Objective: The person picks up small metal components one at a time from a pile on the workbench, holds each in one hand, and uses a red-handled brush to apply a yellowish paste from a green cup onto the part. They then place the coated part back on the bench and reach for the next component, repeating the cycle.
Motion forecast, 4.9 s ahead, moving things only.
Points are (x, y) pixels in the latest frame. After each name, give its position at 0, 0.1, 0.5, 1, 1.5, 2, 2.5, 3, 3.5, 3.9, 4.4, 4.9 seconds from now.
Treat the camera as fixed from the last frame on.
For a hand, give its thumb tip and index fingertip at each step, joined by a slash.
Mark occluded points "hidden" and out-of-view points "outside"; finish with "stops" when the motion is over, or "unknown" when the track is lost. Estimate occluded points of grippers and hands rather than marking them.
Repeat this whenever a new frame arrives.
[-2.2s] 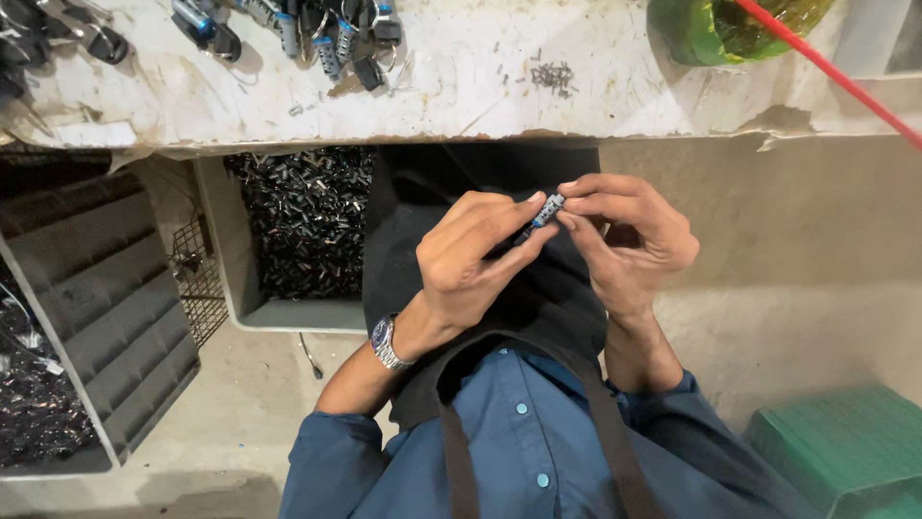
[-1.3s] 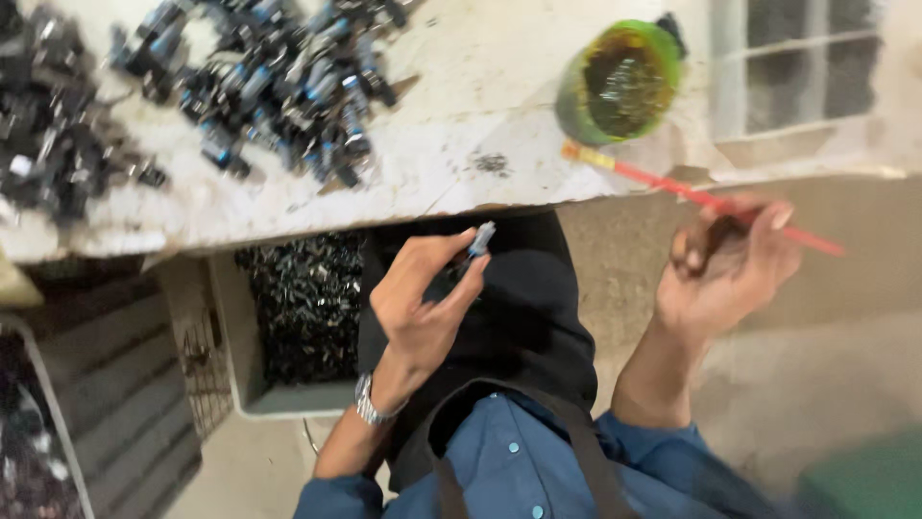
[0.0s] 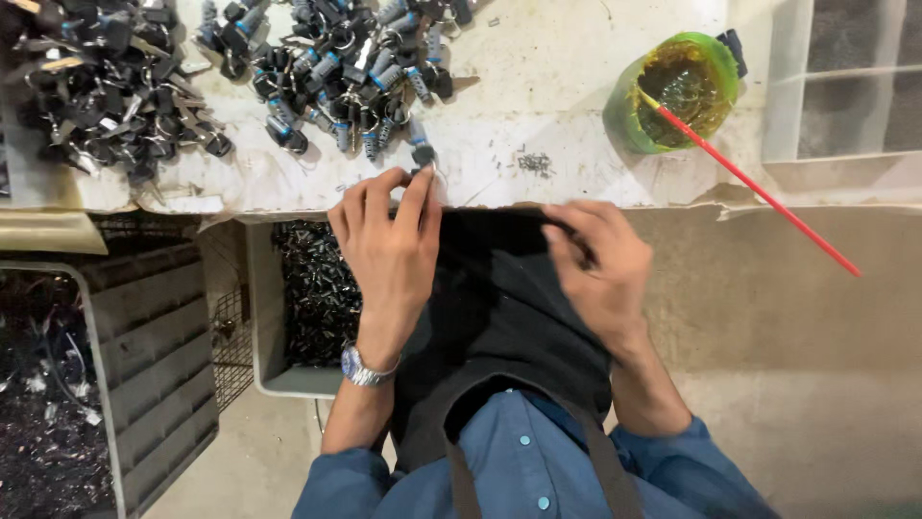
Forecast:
red-handled brush: (749, 183) (749, 183) (749, 183) (749, 183) (749, 183) (749, 183) (726, 216) (696, 236) (674, 242) (658, 242) (758, 174) (758, 174)
grey and blue lock cylinder with key: (419, 144) (419, 144) (421, 149) (448, 206) (506, 235) (516, 246) (513, 220) (510, 211) (511, 210) (504, 214) hidden hidden
left hand: (429, 186)/(420, 166) (428, 206)/(420, 184) (434, 160)/(404, 145) (456, 225)/(432, 200) (508, 248)/(492, 220) (514, 258)/(499, 234) (515, 233)/(501, 205) (511, 230)/(494, 203) (513, 229)/(494, 201) (508, 229)/(490, 202) (392, 226)/(370, 204) (398, 167)/(382, 147)
right hand: (550, 229)/(557, 209) (515, 228)/(526, 181) (521, 213)/(523, 197) (525, 184)/(533, 181) (526, 229)/(534, 221) (590, 217)/(603, 211) (821, 247)/(768, 232) (772, 259)/(728, 254) (756, 264)/(716, 255) (746, 264)/(711, 255) (744, 194)/(738, 176) (508, 232)/(511, 194)

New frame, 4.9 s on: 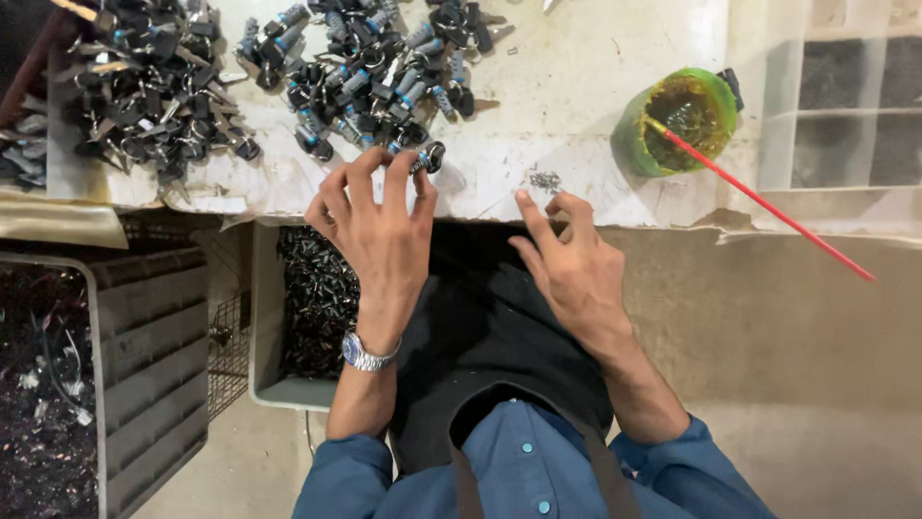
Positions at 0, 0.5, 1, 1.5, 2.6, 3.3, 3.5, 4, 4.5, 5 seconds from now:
red-handled brush: (759, 199) (759, 199) (759, 199) (759, 199) (667, 254) (674, 254) (788, 231) (750, 197) stops
grey and blue lock cylinder with key: (419, 159) (512, 246) (544, 259) (550, 259) (535, 229) (529, 231) (488, 236) hidden hidden hidden
grey and blue lock cylinder with key: hidden (393, 151) (393, 151) (393, 151) (393, 151) (393, 151) (393, 151) (401, 155) (439, 210) (534, 255)
left hand: (421, 176)/(408, 156) (501, 243)/(521, 224) (542, 269)/(532, 244) (543, 274)/(536, 248) (537, 248)/(525, 218) (531, 247)/(518, 219) (486, 250)/(469, 225) (406, 166)/(383, 150) (448, 217)/(454, 191) (536, 273)/(529, 236)
right hand: (520, 243)/(524, 206) (556, 261)/(559, 250) (562, 257)/(570, 250) (564, 261)/(575, 255) (724, 272)/(698, 258) (736, 281)/(713, 263) (830, 275)/(798, 244) (578, 241)/(581, 227) (541, 239)/(543, 228) (553, 253)/(562, 244)

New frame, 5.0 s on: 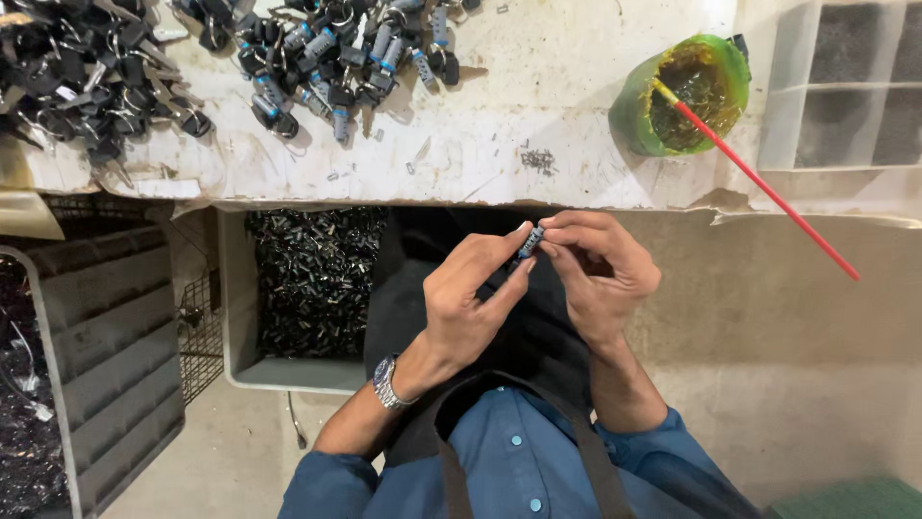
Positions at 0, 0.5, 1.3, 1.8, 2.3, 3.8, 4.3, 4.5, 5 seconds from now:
red-handled brush: (755, 179) (755, 179) (755, 179) (755, 179) (755, 179) (674, 259) (801, 201) (772, 183) (772, 183)
grey and blue lock cylinder with key: (529, 244) (556, 252) (535, 238) (544, 246) (553, 245) (530, 224) (426, 226) hidden hidden
left hand: (529, 262)/(524, 224) (536, 265)/(549, 239) (533, 257)/(530, 215) (540, 266)/(538, 226) (541, 268)/(545, 238) (529, 242)/(518, 207) (439, 238)/(422, 215) (422, 222)/(414, 197) (420, 162)/(436, 132)
right hand: (547, 238)/(557, 230) (557, 255)/(574, 243) (571, 236)/(583, 219) (563, 242)/(573, 242) (555, 250)/(574, 240) (722, 284)/(708, 265) (811, 226)/(795, 207) (737, 198)/(730, 189) (507, 229)/(524, 170)

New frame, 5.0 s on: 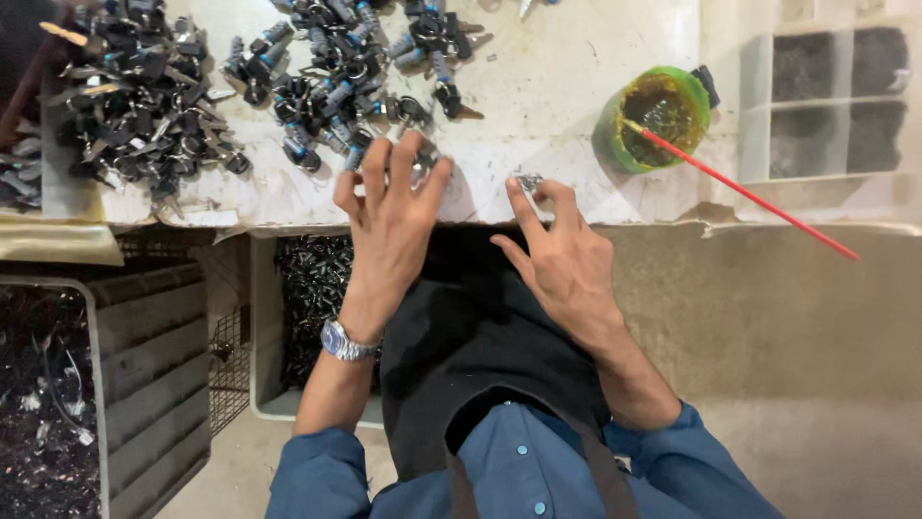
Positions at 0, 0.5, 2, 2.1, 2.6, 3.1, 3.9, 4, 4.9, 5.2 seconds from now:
red-handled brush: (740, 189) (740, 189) (740, 189) (740, 189) (738, 195) (654, 246) (666, 253) (700, 246) (841, 241) (816, 225)
grey and blue lock cylinder with key: (422, 163) (403, 183) (520, 243) (522, 242) (528, 254) (527, 234) (513, 235) (498, 236) hidden hidden
left hand: (424, 187)/(436, 160) (418, 195)/(407, 172) (515, 262)/(505, 240) (515, 262)/(507, 242) (526, 270)/(517, 242) (527, 254)/(512, 224) (517, 253)/(499, 226) (492, 253)/(474, 230) (421, 232)/(426, 214) (408, 203)/(409, 183)
right hand: (503, 243)/(513, 188) (510, 240)/(508, 193) (533, 245)/(541, 238) (535, 249)/(544, 244) (750, 214)/(737, 197) (706, 262)/(689, 247) (714, 275)/(699, 257) (740, 268)/(724, 252) (887, 265)/(853, 251) (883, 253)/(829, 247)

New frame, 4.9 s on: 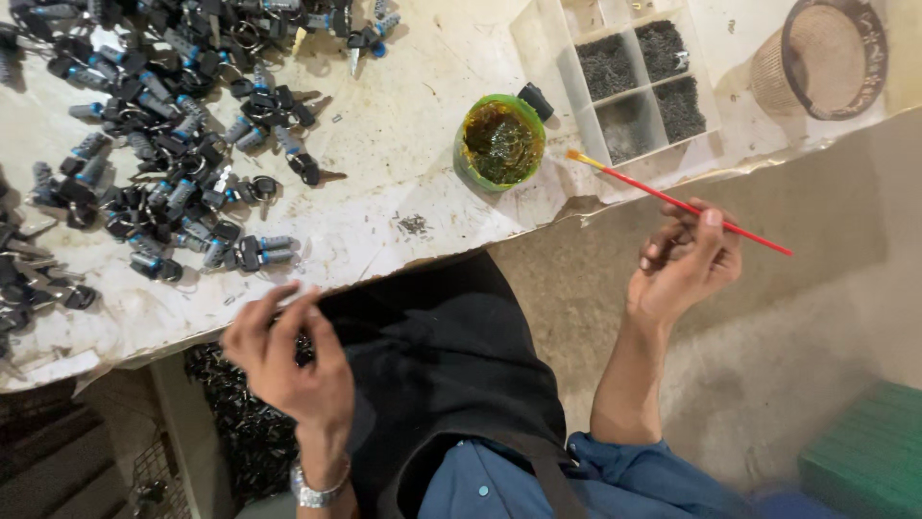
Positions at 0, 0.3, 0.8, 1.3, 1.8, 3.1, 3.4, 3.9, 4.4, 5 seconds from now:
red-handled brush: (678, 203) (653, 198) (635, 180) (599, 179) (599, 179) (629, 200) (550, 241) (546, 241) (621, 195) (579, 195)
grey and blue lock cylinder with key: (271, 257) (281, 258) (270, 273) (342, 287) (391, 301) (412, 293) (420, 277) (403, 278) (336, 308) hidden
left hand: (311, 307)/(308, 288) (291, 280)/(286, 260) (272, 280)/(266, 263) (347, 293)/(334, 269) (379, 301)/(392, 277) (420, 304)/(404, 277) (428, 292)/(405, 269) (416, 292)/(390, 268) (346, 316)/(320, 301) (293, 265)/(282, 249)
right hand: (717, 213)/(691, 209) (708, 206)/(671, 211) (662, 178)/(638, 189) (486, 252)/(490, 239) (461, 274)/(461, 257) (669, 211)/(637, 200) (607, 236)/(584, 233) (596, 243)/(573, 237) (659, 216)/(624, 207) (436, 277)/(434, 244)

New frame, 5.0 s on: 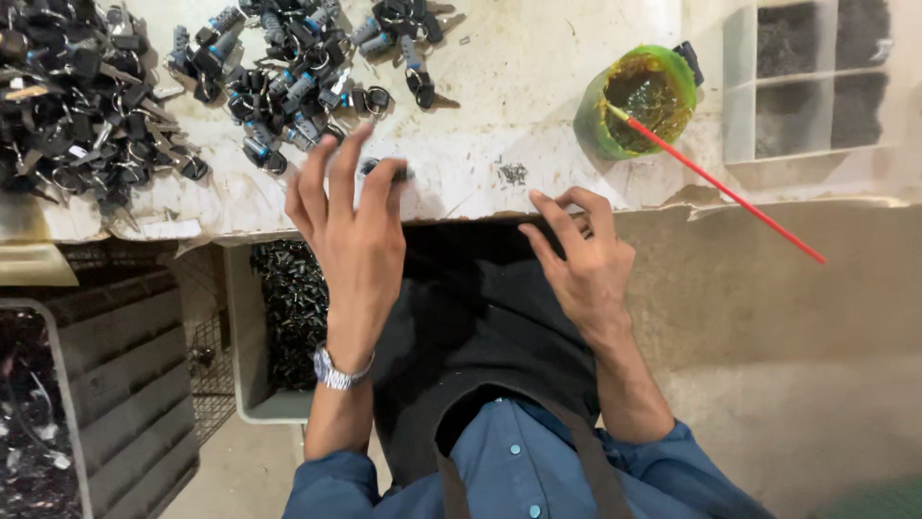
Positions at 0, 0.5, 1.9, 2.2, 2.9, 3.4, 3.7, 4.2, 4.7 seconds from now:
red-handled brush: (716, 183) (716, 183) (648, 239) (657, 236) (729, 163) stops
grey and blue lock cylinder with key: (386, 170) (522, 249) (511, 223) (502, 227) hidden hidden hidden hidden hidden
grey and blue lock cylinder with key: (412, 61) (412, 61) (412, 61) (412, 61) (412, 61) (380, 152) (422, 176) (503, 222) (548, 245)
left hand: (392, 185)/(388, 167) (515, 269)/(508, 236) (510, 245)/(496, 215) (505, 246)/(490, 217) (436, 116)/(412, 91) (392, 179)/(387, 151) (419, 191)/(418, 146) (495, 237)/(489, 201) (531, 265)/(531, 236)
right hand: (524, 233)/(536, 199) (546, 254)/(549, 245) (717, 250)/(693, 240) (729, 251)/(705, 240) (626, 212)/(625, 209) (531, 234)/(528, 216) (541, 243)/(547, 232) (536, 243)/(543, 235) (555, 253)/(570, 247)

